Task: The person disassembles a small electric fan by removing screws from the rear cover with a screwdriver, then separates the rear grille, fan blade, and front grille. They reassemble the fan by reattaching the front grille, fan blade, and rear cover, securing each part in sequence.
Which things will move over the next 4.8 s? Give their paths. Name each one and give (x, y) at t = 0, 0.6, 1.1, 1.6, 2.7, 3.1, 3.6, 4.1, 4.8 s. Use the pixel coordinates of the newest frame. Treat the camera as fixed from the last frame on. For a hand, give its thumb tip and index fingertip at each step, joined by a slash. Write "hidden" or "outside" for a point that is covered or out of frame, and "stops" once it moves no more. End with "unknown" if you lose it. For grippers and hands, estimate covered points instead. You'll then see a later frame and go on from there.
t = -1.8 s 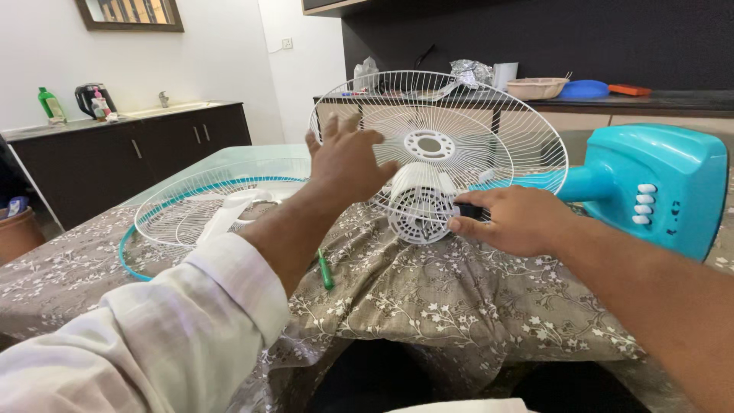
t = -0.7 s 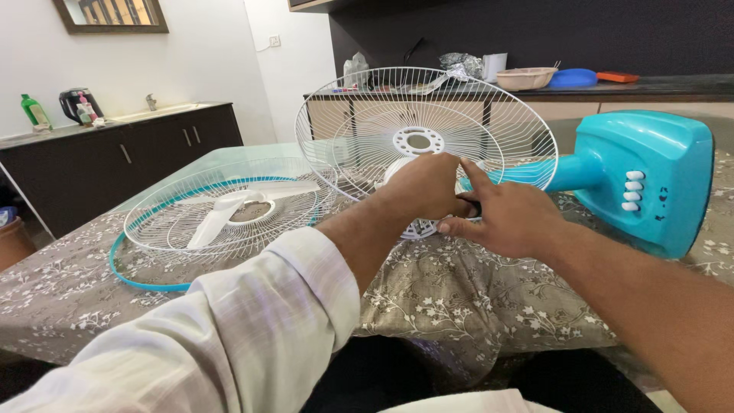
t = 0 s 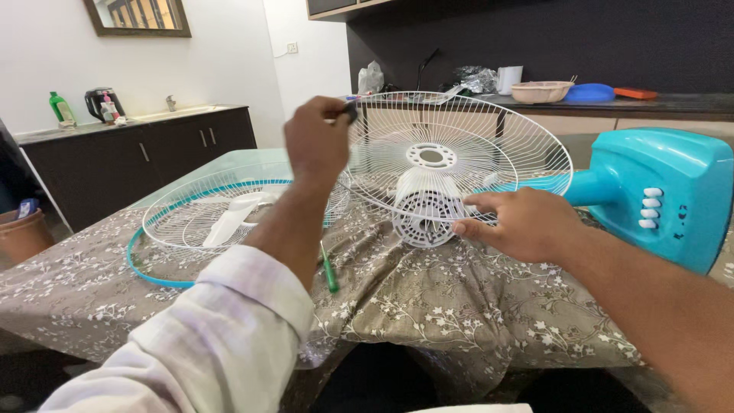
white wire rear grille with perforated hub: (431, 156) (431, 156) (414, 125) (395, 135) (470, 114) (486, 114) (486, 124) (478, 120) (487, 113)
teal fan body with white motor: (583, 188) (583, 188) (583, 188) (583, 188) (576, 183) (586, 174) (586, 170) (584, 163) (591, 148)
small black blade cap: (349, 111) hidden hidden hidden (311, 218) stops
left hand: (346, 116)/(343, 105) (325, 149)/(323, 173) (334, 189)/(346, 186) (345, 214)/(361, 206) (433, 235)/(440, 225) (428, 162)/(432, 161) (444, 173)/(414, 142) (441, 187)/(424, 172) (466, 203)/(405, 172)
right hand: (457, 231)/(470, 198) (455, 244)/(473, 225) (600, 208)/(679, 177) (646, 215)/(730, 199) (569, 204)/(545, 190) (583, 189)/(555, 180) (589, 182)/(562, 174) (582, 179)/(553, 172) (611, 169)/(578, 163)

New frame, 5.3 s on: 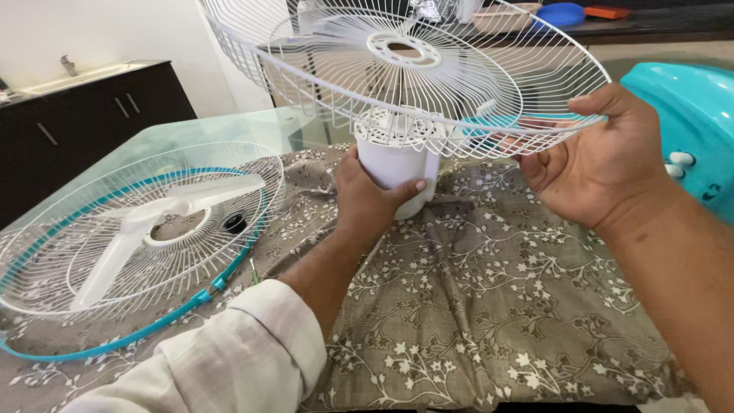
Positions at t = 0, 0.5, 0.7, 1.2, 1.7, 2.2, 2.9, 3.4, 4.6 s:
white wire rear grille with perforated hub: (404, 50) (379, 99) (375, 98) (380, 115) (384, 115) (380, 120) (388, 116) (379, 122) (284, 95)
teal fan body with white motor: (562, 126) (539, 161) (539, 161) (539, 161) (539, 161) (539, 161) (539, 161) (539, 161) (567, 133)
left hand: (423, 186)/(367, 144) (190, 130)/(258, 130) (199, 129)/(253, 138) (226, 135)/(269, 163) (251, 144)/(277, 140) (199, 112)/(256, 103) (246, 127)/(268, 144) (219, 138)/(258, 141) (200, 159)/(231, 148)
right hand: (580, 95)/(525, 105) (552, 105)/(509, 125) (538, 112)/(499, 128) (507, 129)/(476, 151) (501, 129)/(465, 171) (549, 113)/(535, 131) (564, 119)/(527, 128) (579, 107)/(572, 134) (477, 110)/(494, 111)

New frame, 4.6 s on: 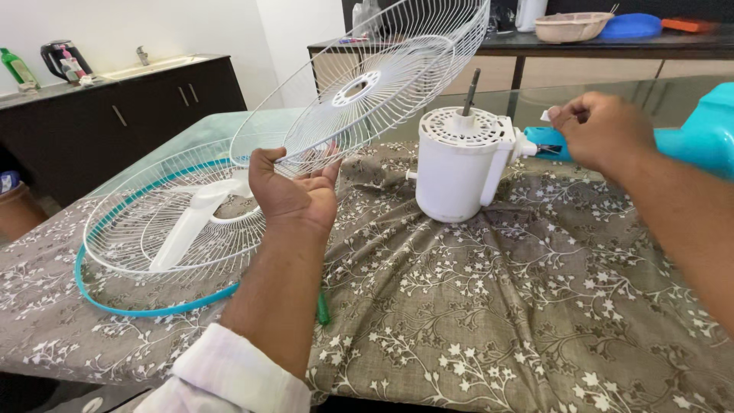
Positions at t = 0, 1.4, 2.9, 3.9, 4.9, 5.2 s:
white wire rear grille with perforated hub: (357, 88) (356, 120) (345, 78) (462, 113) (461, 125) (461, 125)
teal fan body with white motor: (665, 145) (654, 152) (639, 156) (637, 170) stops
left hand: (275, 144)/(298, 137) (314, 153)/(290, 175) (299, 135)/(270, 148) (342, 136)/(353, 138) (301, 159)/(320, 166) (292, 196)/(287, 187)
right hand: (549, 117)/(566, 119) outside (692, 115)/outside (693, 128)/(622, 132) (546, 192)/(481, 221) (414, 253)/(404, 256)

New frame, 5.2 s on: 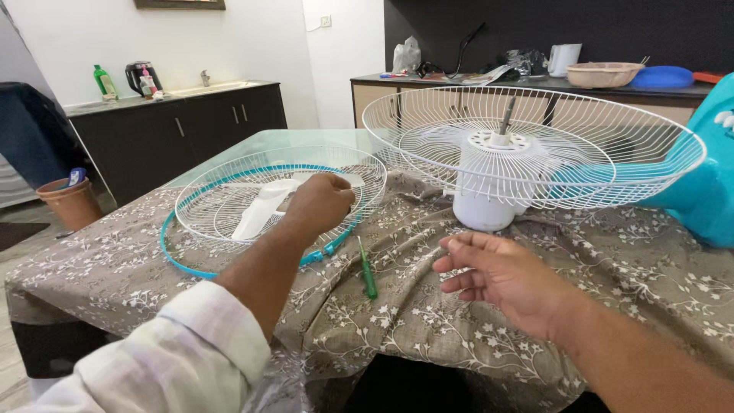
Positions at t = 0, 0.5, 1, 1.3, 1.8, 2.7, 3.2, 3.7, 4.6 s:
teal fan body with white motor: (642, 186) (642, 186) (642, 186) (642, 186) (642, 186) (642, 186) (642, 186) (615, 175) (602, 183)
white fan blade: (275, 190) (273, 187) (295, 192) (295, 193) (300, 186) stops
white plastic lock nut: hidden hidden hidden hidden hidden (539, 146) (524, 147) (513, 90) (492, 148)
left hand: (350, 193)/(345, 187) (272, 211)/(257, 203) (258, 227)/(250, 223) (266, 230)/(254, 224) (259, 166)/(247, 161) (534, 105)/(521, 109) (512, 118)/(509, 125) (475, 182)/(480, 153) (470, 193)/(444, 164)
right hand: (454, 241)/(442, 247) (440, 265)/(437, 264) (444, 278)/(443, 273) (443, 278)/(443, 275) (429, 274)/(429, 269) (526, 183)/(539, 110) (514, 172)/(523, 135) (505, 104)/(516, 77) (490, 152)/(490, 137)

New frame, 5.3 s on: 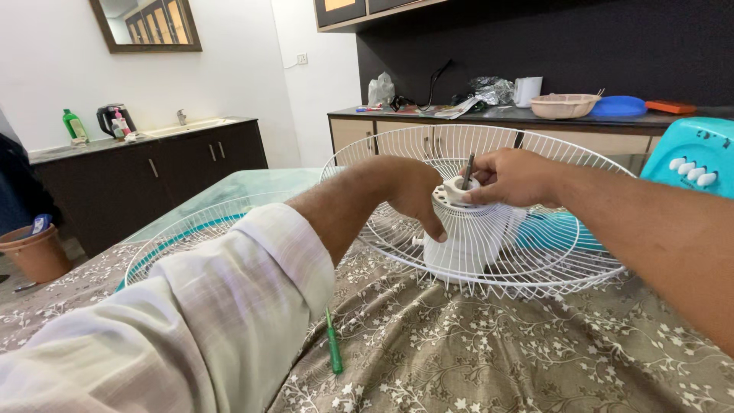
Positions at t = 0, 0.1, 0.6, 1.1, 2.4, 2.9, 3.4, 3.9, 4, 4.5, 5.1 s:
white wire rear grille with perforated hub: (463, 200) (464, 200) (470, 208) (477, 216) stops
teal fan body with white motor: (573, 231) (573, 233) (559, 243) (628, 235) stops
white plastic lock nut: (462, 190) (463, 191) (467, 197) (481, 207) stops
left hand: (438, 242)/(424, 209) (441, 238)/(424, 212) (449, 206)/(425, 192) (465, 216)/(440, 202) (459, 235)/(439, 199) (457, 241)/(439, 203) stops
right hand: (463, 203)/(467, 184) (463, 207)/(478, 191) (456, 217)/(494, 200) (463, 233)/(489, 185) (464, 238)/(498, 201) (467, 245)/(500, 201) (479, 235)/(485, 196) (493, 229)/(482, 187) (494, 230)/(484, 195) (473, 222)/(498, 205) (469, 215)/(520, 221)

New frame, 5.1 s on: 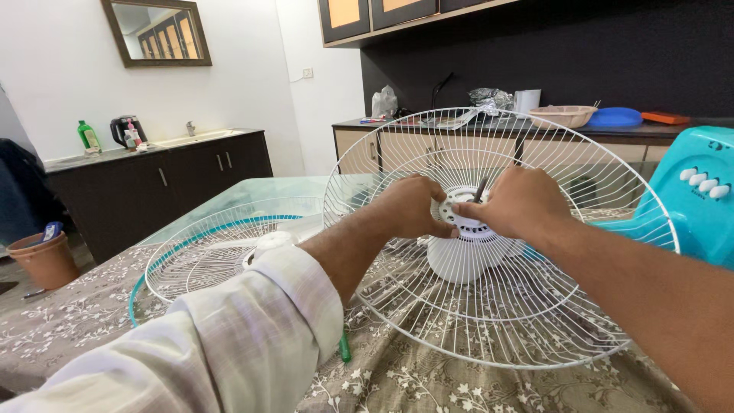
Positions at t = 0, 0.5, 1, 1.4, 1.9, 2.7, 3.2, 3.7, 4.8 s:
right hand: (462, 215)/(509, 220) (467, 224)/(499, 214) (481, 229)/(472, 193) (454, 223)/(499, 214) (477, 232)/(482, 199) (463, 225)/(492, 211) (481, 227)/(482, 198) (455, 224)/(500, 222) (475, 227)/(477, 180)

